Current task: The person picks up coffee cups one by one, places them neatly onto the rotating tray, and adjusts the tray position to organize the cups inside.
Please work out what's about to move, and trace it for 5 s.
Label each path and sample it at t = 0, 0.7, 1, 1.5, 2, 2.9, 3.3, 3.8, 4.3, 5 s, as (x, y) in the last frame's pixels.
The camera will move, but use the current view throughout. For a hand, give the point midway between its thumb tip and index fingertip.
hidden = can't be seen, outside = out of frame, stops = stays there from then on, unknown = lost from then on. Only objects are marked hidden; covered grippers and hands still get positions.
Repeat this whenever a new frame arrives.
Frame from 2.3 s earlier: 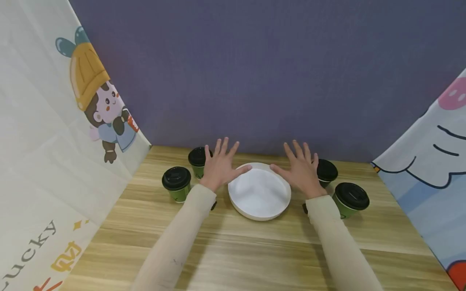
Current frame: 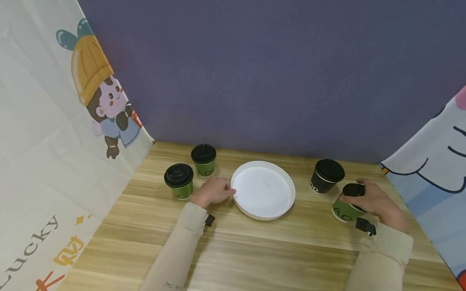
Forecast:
green coffee cup with black lid: (349, 203) (347, 194) (332, 189) (306, 176) (278, 177) (250, 184) (247, 182) (245, 180) stops
right hand: (354, 188) (355, 176) (341, 171) (312, 168) (282, 172) (253, 181) (250, 180) (248, 179) stops

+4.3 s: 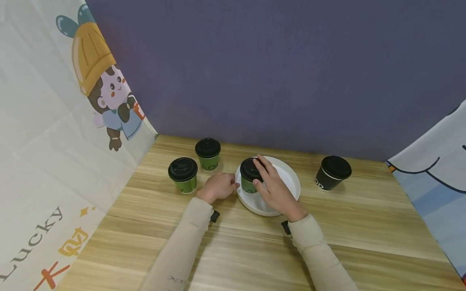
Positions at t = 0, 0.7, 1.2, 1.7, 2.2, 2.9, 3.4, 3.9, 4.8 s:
green coffee cup with black lid: (250, 175) (250, 173) (250, 176) (263, 168) stops
right hand: (256, 170) (255, 171) (256, 171) (284, 160) (328, 157) (336, 157) (336, 158) unknown

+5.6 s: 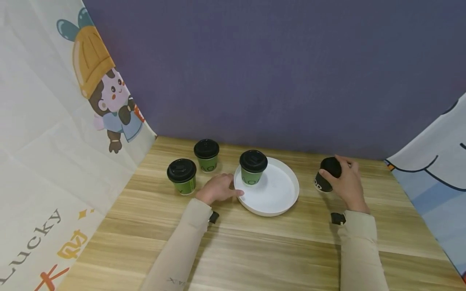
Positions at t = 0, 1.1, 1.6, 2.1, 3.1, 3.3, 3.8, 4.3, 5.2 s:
black coffee cup with black lid: (328, 174) (326, 168) (310, 168) (291, 174) (276, 178) (274, 179) (271, 181) (266, 183) (260, 183)
right hand: (334, 162) (334, 156) (316, 157) (295, 164) (276, 171) (275, 172) (270, 174) (265, 177) (258, 179)

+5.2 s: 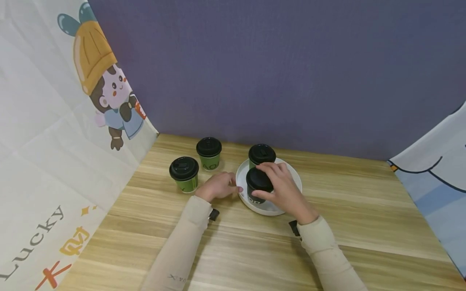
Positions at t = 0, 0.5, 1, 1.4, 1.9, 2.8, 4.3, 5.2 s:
black coffee cup with black lid: (258, 185) (258, 184) (258, 182) (267, 175) stops
left hand: (240, 189) (241, 188) (240, 188) (240, 187) (239, 184) (237, 183) (199, 164) (198, 169)
right hand: (257, 181) (256, 180) (261, 174) (295, 162) (304, 174) (301, 183) (304, 185) (303, 188)

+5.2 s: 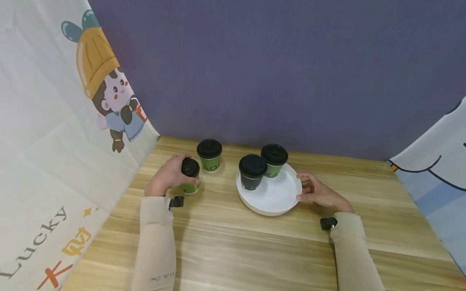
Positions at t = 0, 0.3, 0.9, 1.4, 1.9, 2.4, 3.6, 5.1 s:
green coffee cup with black lid: (189, 176) (194, 174) (202, 172) (210, 173) (219, 174) (225, 173) (236, 170) (248, 176)
left hand: (196, 169) (200, 166) (209, 165) (217, 166) (226, 168) (232, 168) (244, 166) (255, 173)

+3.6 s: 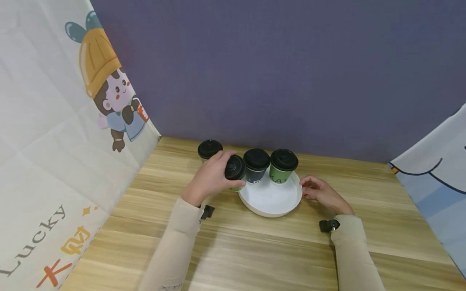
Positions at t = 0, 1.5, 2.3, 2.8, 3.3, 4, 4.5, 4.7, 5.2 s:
green coffee cup with black lid: (234, 173) (247, 179) (250, 180) (250, 180) (251, 180) (249, 178) stops
left hand: (242, 169) (254, 177) (256, 177) (258, 174) (258, 174) (255, 171) (231, 153) (222, 152) (218, 156)

